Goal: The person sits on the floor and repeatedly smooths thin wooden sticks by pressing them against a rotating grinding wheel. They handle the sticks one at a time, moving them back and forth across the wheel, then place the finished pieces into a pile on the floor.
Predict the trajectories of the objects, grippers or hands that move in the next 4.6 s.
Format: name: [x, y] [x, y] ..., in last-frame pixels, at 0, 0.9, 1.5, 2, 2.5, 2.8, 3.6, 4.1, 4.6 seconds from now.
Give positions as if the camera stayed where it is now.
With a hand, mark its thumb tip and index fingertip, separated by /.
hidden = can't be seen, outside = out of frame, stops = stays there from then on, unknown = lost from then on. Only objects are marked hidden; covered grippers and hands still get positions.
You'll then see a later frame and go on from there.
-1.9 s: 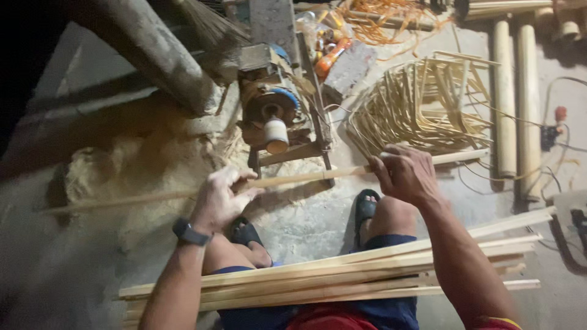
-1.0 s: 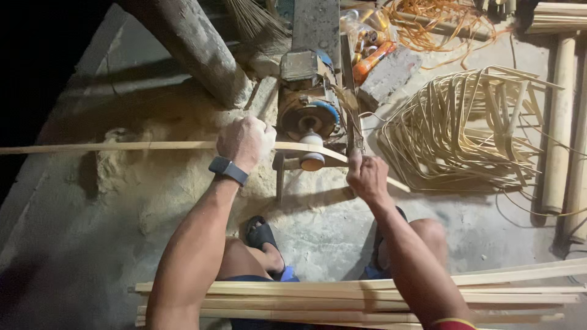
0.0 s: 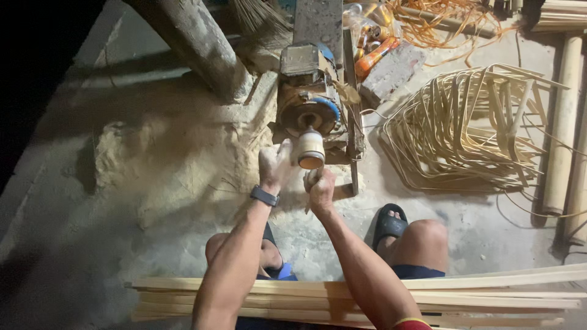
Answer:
thin bamboo strip: [273, 168] [209, 177] [245, 144] [228, 141] [242, 150] [264, 164] [307, 189] [495, 154] hidden
left hand: [287, 142]/[290, 156] [196, 158]/[213, 180] [268, 126]/[254, 136] [262, 121]/[256, 135] [278, 123]/[273, 138] [284, 135]/[279, 152] [308, 166]/[316, 178] [321, 275]/[311, 270] [310, 278]/[307, 276]
right hand: [323, 167]/[317, 181] [356, 207]/[361, 187] [357, 139]/[365, 158] [357, 148]/[356, 172] [314, 169]/[307, 182] [313, 168]/[306, 180] [378, 177]/[361, 177] [489, 164]/[516, 154] [401, 264]/[403, 251]

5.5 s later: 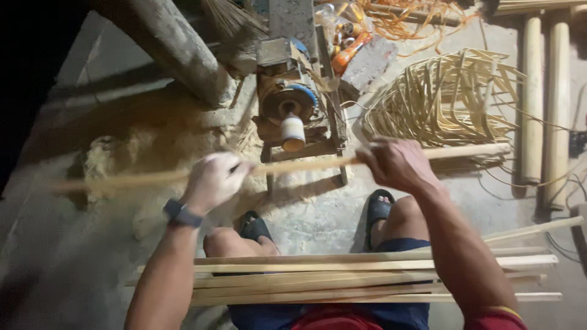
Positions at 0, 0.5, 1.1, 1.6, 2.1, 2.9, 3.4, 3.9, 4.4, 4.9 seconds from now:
thin bamboo strip: [283, 167] [201, 135] [185, 139] [182, 140] [253, 157] [247, 137] [237, 148] [224, 136] [216, 138] [223, 143]
left hand: [248, 164]/[245, 166] [244, 116]/[236, 124] [242, 115]/[239, 123] [256, 110]/[250, 122] [266, 134]/[266, 148] [248, 165]/[252, 165] [153, 155]/[156, 159] [246, 114]/[239, 120] [246, 112]/[238, 122] [261, 111]/[252, 125]
right hand: [360, 157]/[371, 163] [331, 122]/[338, 142] [333, 135]/[330, 156] [307, 153]/[300, 162] [307, 159]/[298, 168] [363, 141]/[358, 140] [353, 153]/[357, 157] [330, 130]/[335, 148] [336, 136]/[335, 154] [309, 158]/[303, 171]

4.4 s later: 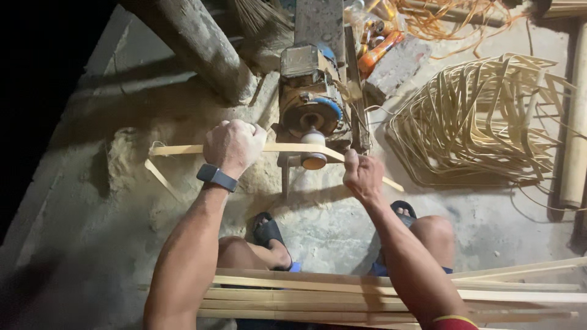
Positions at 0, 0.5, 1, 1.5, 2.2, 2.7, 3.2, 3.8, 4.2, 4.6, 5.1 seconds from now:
thin bamboo strip: [225, 148] [233, 153] [257, 171] [286, 202] [428, 185] hidden hidden hidden hidden hidden hidden
thin bamboo strip: hidden hidden hidden hidden hidden [341, 278] [340, 228] [225, 153] [214, 147] [204, 148] [197, 145]
left hand: [257, 124]/[248, 134] [272, 125]/[263, 137] [281, 143]/[278, 160] [288, 172]/[292, 185] [336, 224]/[329, 201] [312, 274]/[312, 274] [284, 226]/[276, 231] [266, 132]/[253, 142] [256, 128]/[247, 139] [250, 127]/[245, 136] [263, 125]/[255, 130]
right hand: [351, 151]/[349, 169] [321, 169]/[314, 182] [317, 172]/[310, 178] [318, 190]/[313, 200] [454, 198]/[477, 191] [409, 214]/[408, 202] [392, 222]/[402, 227] [353, 147]/[360, 164] [349, 139]/[360, 163] [347, 145]/[349, 162] [346, 156]/[341, 177]

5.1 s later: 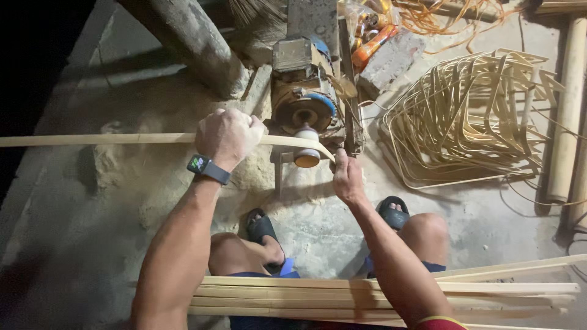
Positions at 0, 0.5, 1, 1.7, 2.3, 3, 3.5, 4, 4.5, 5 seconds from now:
thin bamboo strip: [188, 138] [184, 147] [263, 170] [299, 191] [202, 175] [223, 144] [217, 144] [230, 151] [260, 167] [290, 198]
left hand: [257, 119]/[248, 124] [263, 121]/[254, 131] [281, 152]/[275, 152] [297, 178]/[299, 177] [160, 164]/[183, 176] [248, 120]/[242, 130] [251, 117]/[240, 130] [263, 121]/[253, 135] [276, 136]/[274, 152] [288, 171]/[292, 184]
right hand: [341, 151]/[336, 172] [317, 163]/[307, 173] [329, 155]/[319, 171] [333, 171]/[320, 191] [348, 189]/[352, 181] [359, 146]/[363, 169] [349, 156]/[343, 171] [315, 167]/[308, 176] [312, 168]/[304, 173] [326, 185]/[319, 199]

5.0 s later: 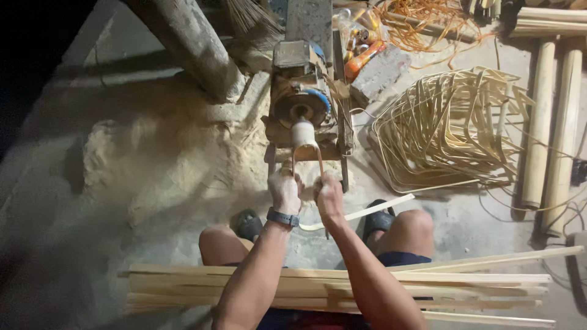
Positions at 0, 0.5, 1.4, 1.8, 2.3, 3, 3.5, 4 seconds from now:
thin bamboo strip: [292, 188] [364, 178] hidden hidden hidden hidden hidden hidden
thin bamboo strip: hidden hidden [305, 198] [224, 134] [204, 124] [194, 121] [198, 131] [255, 162]
left hand: [290, 163]/[294, 175] [333, 176]/[326, 175] [272, 204]/[273, 190] [274, 117]/[262, 125] [267, 108]/[258, 113] [282, 101]/[275, 112] [288, 102]/[281, 116] [285, 117]/[279, 140]
right hand: [326, 177]/[319, 190] [383, 177]/[393, 169] [409, 189]/[412, 196] [372, 134]/[372, 150] [367, 138]/[365, 157] [334, 155]/[332, 163] [313, 166]/[306, 172] [309, 164]/[307, 176]

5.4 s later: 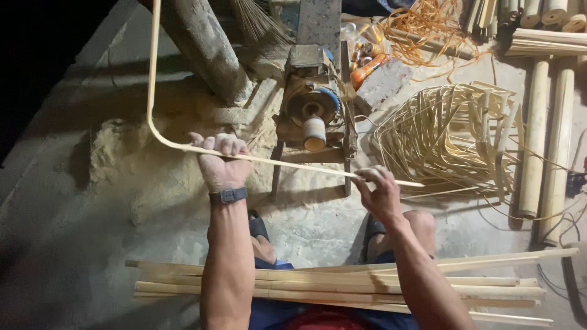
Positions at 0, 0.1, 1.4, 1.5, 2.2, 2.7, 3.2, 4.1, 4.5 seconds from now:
thin bamboo strip: [220, 154] [220, 145] [239, 121] [241, 123] [255, 141] [278, 165] [303, 187] [513, 128] [513, 128]
thin bamboo strip: hidden hidden hidden hidden hidden hidden hidden [331, 267] [348, 213]
left hand: [185, 129]/[209, 151] [183, 128]/[202, 145] [280, 94]/[273, 104] [283, 93]/[274, 105] [283, 110]/[278, 123] [290, 135]/[292, 143] [298, 152]/[304, 169] [314, 267]/[310, 265] [285, 224]/[291, 218]
right hand: [353, 180]/[358, 171] [356, 172]/[363, 168] [347, 153]/[342, 168] [340, 156]/[334, 170] [312, 161]/[308, 171] [317, 162]/[315, 174] [344, 168]/[335, 184] [411, 199]/[410, 193] [418, 211]/[416, 207]

